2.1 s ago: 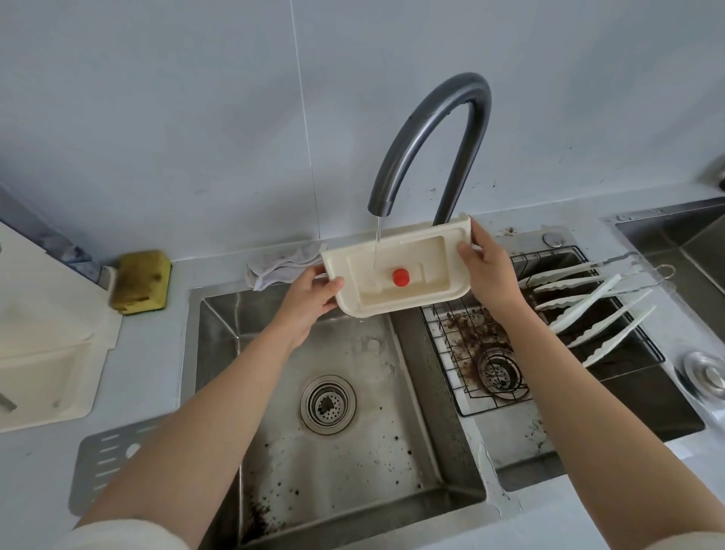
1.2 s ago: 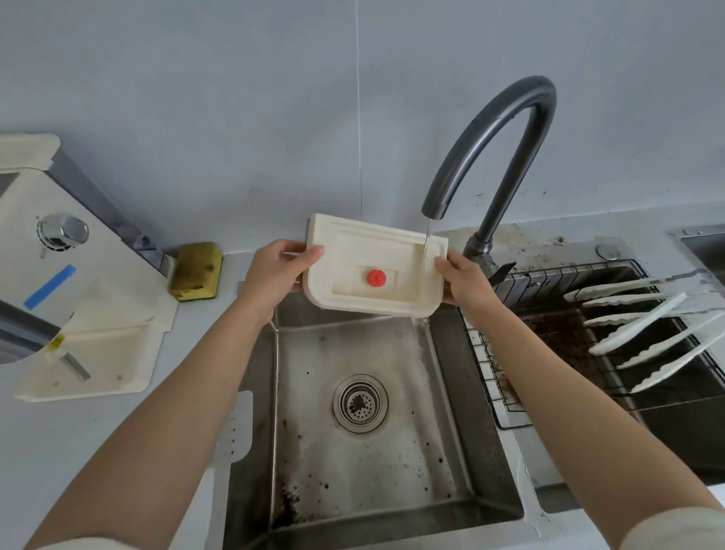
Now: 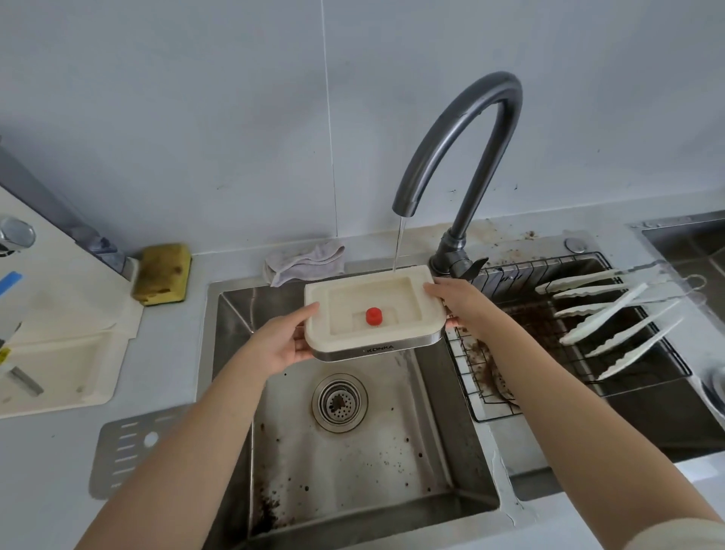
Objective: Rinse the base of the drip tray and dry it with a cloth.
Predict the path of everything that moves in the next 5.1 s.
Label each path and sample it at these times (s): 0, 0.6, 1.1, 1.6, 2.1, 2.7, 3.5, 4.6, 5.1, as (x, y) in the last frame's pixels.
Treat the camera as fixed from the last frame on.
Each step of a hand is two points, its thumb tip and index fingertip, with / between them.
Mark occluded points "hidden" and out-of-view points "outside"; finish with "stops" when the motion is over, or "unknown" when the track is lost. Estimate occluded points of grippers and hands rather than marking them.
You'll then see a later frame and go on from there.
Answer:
cream drip tray base with red float: (373, 312) (389, 300) (388, 312) (383, 323) (378, 319) (348, 320) (312, 340) (322, 357) (325, 361)
left hand: (321, 310)/(323, 319) (338, 307)/(338, 300) (333, 314)/(331, 309) (330, 328)/(329, 322) (326, 325)/(323, 320) (292, 323)/(298, 315) (247, 308)/(256, 313) (264, 307)/(267, 346) (266, 315)/(263, 358)
right hand: (424, 285)/(416, 286) (456, 272)/(446, 274) (480, 243)/(476, 245) (473, 241)/(467, 244) (468, 216)/(458, 227) (387, 361)/(417, 290) (349, 376)/(348, 351) (355, 354)/(362, 385) (358, 357)/(365, 389)

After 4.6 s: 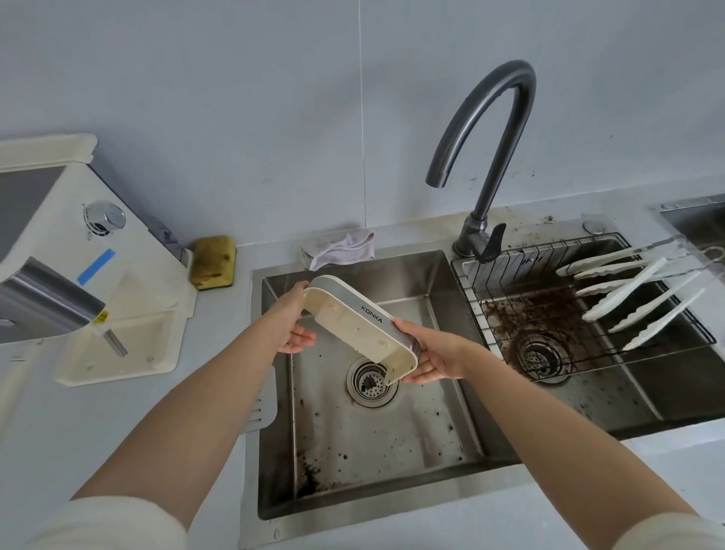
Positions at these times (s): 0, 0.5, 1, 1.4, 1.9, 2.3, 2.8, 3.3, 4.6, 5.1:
cream drip tray base with red float: (360, 327) (363, 331) (364, 322) (367, 298) (350, 293) (313, 286) (286, 289) (297, 291) (339, 290) (342, 283)
pale lilac cloth: (339, 248) (339, 248) (339, 248) (339, 248) (339, 248) (339, 248) (337, 246) (360, 227) (328, 257) (343, 264)
left hand: (308, 282)/(310, 319) (309, 291)/(307, 329) (311, 291)/(315, 331) (310, 289)/(327, 293) (303, 284)/(317, 281) (268, 280)/(284, 273) (231, 289)/(250, 277) (244, 290)/(263, 278) (305, 276)/(321, 273) (316, 272)/(336, 270)
right hand: (391, 321)/(396, 354) (394, 322)/(399, 357) (395, 317)/(407, 344) (394, 316)/(401, 294) (381, 327)/(395, 276) (375, 245)/(383, 255) (351, 238)/(363, 242) (366, 210)/(366, 213) (296, 273)/(295, 258) (309, 244)/(339, 229)

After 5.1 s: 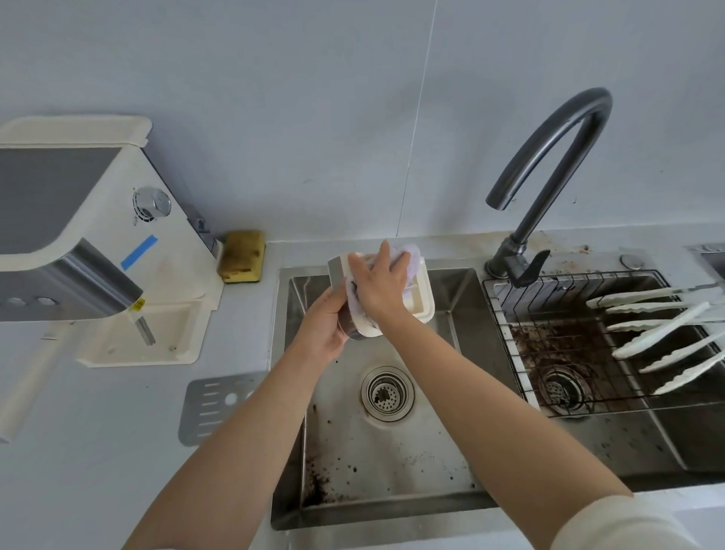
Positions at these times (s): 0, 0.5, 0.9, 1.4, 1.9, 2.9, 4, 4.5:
cream drip tray base with red float: (381, 295) (363, 282) (358, 281) (374, 282) (363, 293) (360, 284) (359, 287) (359, 292)
pale lilac cloth: (385, 276) (357, 276) (369, 289) (380, 279) (396, 284) (414, 289) (372, 318) (366, 299)
left hand: (354, 280)/(375, 281) (329, 265)/(345, 270) (321, 260)/(339, 268) (328, 260)/(354, 262) (315, 272)/(338, 271) (308, 265)/(328, 259) (308, 269)/(337, 269) (305, 273)/(332, 272)
right hand: (351, 251)/(380, 238) (347, 302)/(336, 263) (374, 335)/(363, 283) (376, 294)/(371, 268) (398, 299)/(398, 271) (411, 292)/(411, 262) (359, 302)/(341, 298) (381, 298)/(353, 287)

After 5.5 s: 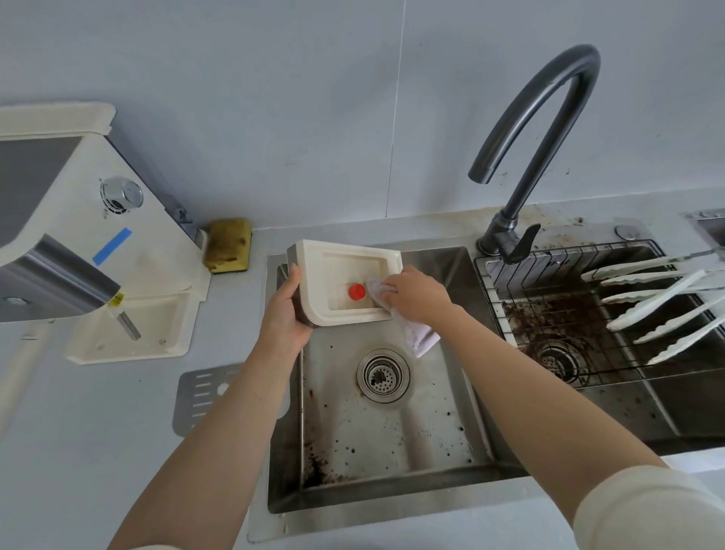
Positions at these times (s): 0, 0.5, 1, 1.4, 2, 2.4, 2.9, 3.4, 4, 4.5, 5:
cream drip tray base with red float: (347, 282) (343, 286) (331, 281) (341, 276) (328, 277) (326, 287) (315, 295) (315, 294) (313, 301) (301, 314) (274, 366)
pale lilac cloth: (406, 318) (388, 336) (346, 282) (351, 263) (399, 267) (408, 276) (410, 262) (351, 218) (344, 231) (357, 232) (357, 232)
left hand: (298, 265)/(316, 262) (295, 267)/(314, 268) (288, 269)/(314, 266) (289, 277)/(313, 264) (269, 293)/(282, 273) (261, 290)/(276, 276) (250, 290)/(264, 279) (248, 287)/(268, 276) (249, 291)/(267, 283) (229, 308)/(251, 298) (189, 360)/(215, 354)
right hand: (387, 288)/(387, 297) (362, 291)/(368, 302) (342, 274)/(349, 255) (344, 275)/(350, 261) (404, 243)/(408, 233) (403, 238)/(401, 241) (402, 226)/(403, 223) (360, 223)/(347, 217) (345, 235)/(333, 223) (338, 267)/(353, 232) (298, 416)/(326, 311)

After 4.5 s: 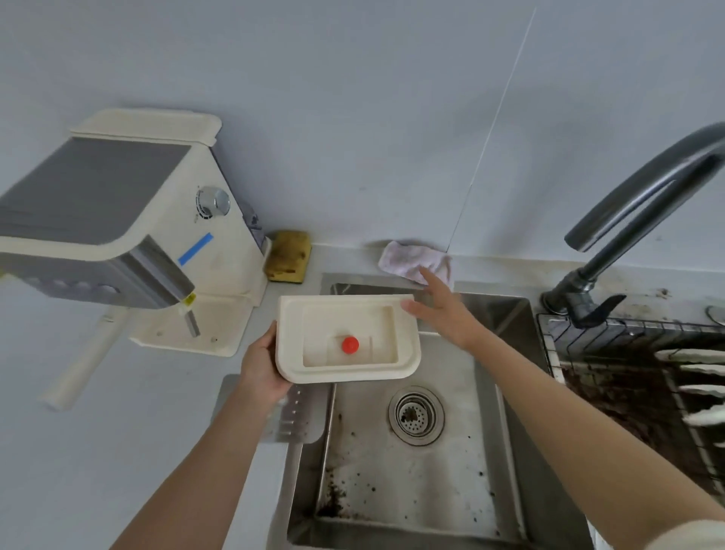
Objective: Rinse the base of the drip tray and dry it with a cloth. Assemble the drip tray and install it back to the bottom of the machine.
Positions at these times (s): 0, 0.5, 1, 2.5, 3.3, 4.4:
cream drip tray base with red float: (348, 338) (314, 388) (245, 474) (189, 514) stops
slotted metal drip tray grate: (278, 412) (278, 412) (278, 412) (278, 412) (269, 411) (159, 523)
left hand: (283, 322)/(304, 314) (238, 367)/(262, 364) (142, 477)/(160, 462) (162, 417)/(179, 380) (223, 401)/(224, 384) (119, 515)/(113, 483)
right hand: (397, 302)/(416, 267) (333, 450)/(378, 346) outside/(298, 436) (269, 441)/(316, 405) (321, 420)/(321, 416) (219, 527)/(238, 539)

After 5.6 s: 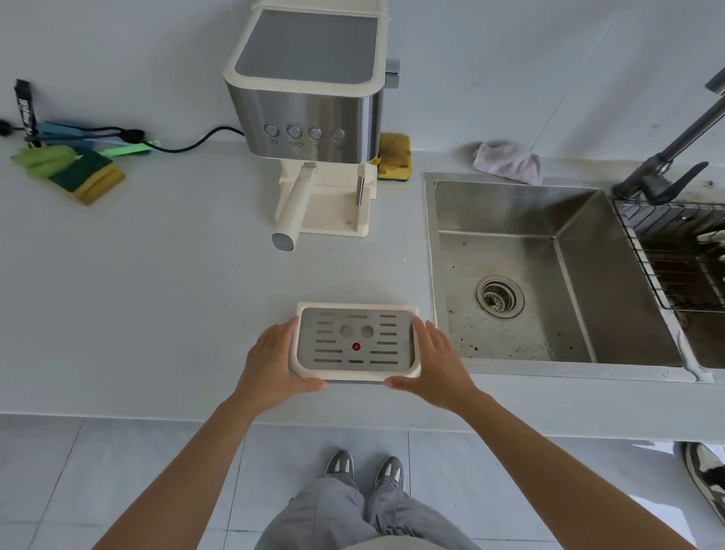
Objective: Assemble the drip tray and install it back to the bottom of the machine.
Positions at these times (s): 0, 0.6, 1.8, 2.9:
cream drip tray base with red float: (356, 344) (355, 341) (324, 237) (332, 228)
slotted metal drip tray grate: (356, 339) (356, 338) (316, 225) (326, 212)
left hand: (328, 383)/(306, 319) (334, 383)/(310, 321) (291, 254)/(274, 212) (299, 235)/(277, 192)
right hand: (381, 380)/(406, 314) (383, 379)/(407, 315) (331, 258)/(349, 212) (343, 240)/(358, 208)

